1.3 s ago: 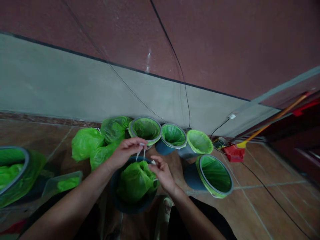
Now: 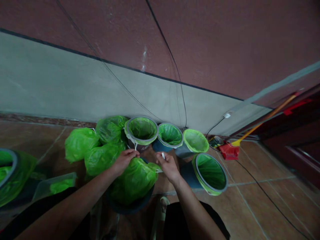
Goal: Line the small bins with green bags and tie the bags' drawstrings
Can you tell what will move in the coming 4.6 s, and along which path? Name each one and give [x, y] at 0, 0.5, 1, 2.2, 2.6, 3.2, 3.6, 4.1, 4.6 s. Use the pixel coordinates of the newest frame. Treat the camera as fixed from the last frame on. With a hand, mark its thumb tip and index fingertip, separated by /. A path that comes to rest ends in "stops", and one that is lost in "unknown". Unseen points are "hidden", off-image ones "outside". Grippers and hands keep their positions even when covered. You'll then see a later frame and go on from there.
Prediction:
green bag with white drawstrings: [134, 181] [135, 190] [131, 186] [132, 189] [132, 189] [132, 190] [132, 189] [132, 188] [131, 185]
left hand: [140, 153]/[140, 156] [150, 176]/[146, 177] [147, 164]/[143, 170] [142, 167]/[146, 168] [142, 166]/[144, 169] [141, 167]/[144, 170] [142, 169]/[142, 172] [140, 168]/[140, 173] [132, 164]/[134, 167]
right hand: [155, 154]/[155, 158] [148, 145]/[143, 148] [143, 160]/[145, 158] [141, 169]/[142, 169] [141, 169]/[142, 169] [148, 165]/[144, 164] [147, 163]/[143, 165] [144, 167]/[144, 171] [150, 170]/[148, 175]

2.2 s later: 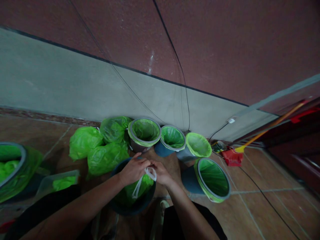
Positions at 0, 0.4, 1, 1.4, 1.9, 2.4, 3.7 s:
left hand: [145, 168]/[148, 170] [144, 167]/[146, 171] [143, 169]/[146, 172] [144, 170]/[144, 174] [143, 170]/[142, 174] [134, 164]/[136, 168] [148, 168]/[145, 173]
right hand: [143, 170]/[145, 170] [143, 170]/[144, 170] [150, 166]/[146, 165] [149, 165]/[146, 166] [146, 169]/[146, 172] [152, 172]/[150, 177] [145, 166]/[143, 163]

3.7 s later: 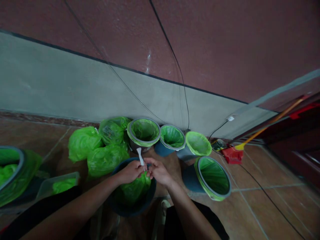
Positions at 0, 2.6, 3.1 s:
left hand: [148, 168]/[145, 173] [143, 169]/[144, 163] [144, 166]/[144, 163]
right hand: [145, 166]/[142, 163] [144, 169]/[142, 171] [145, 169]/[145, 169]

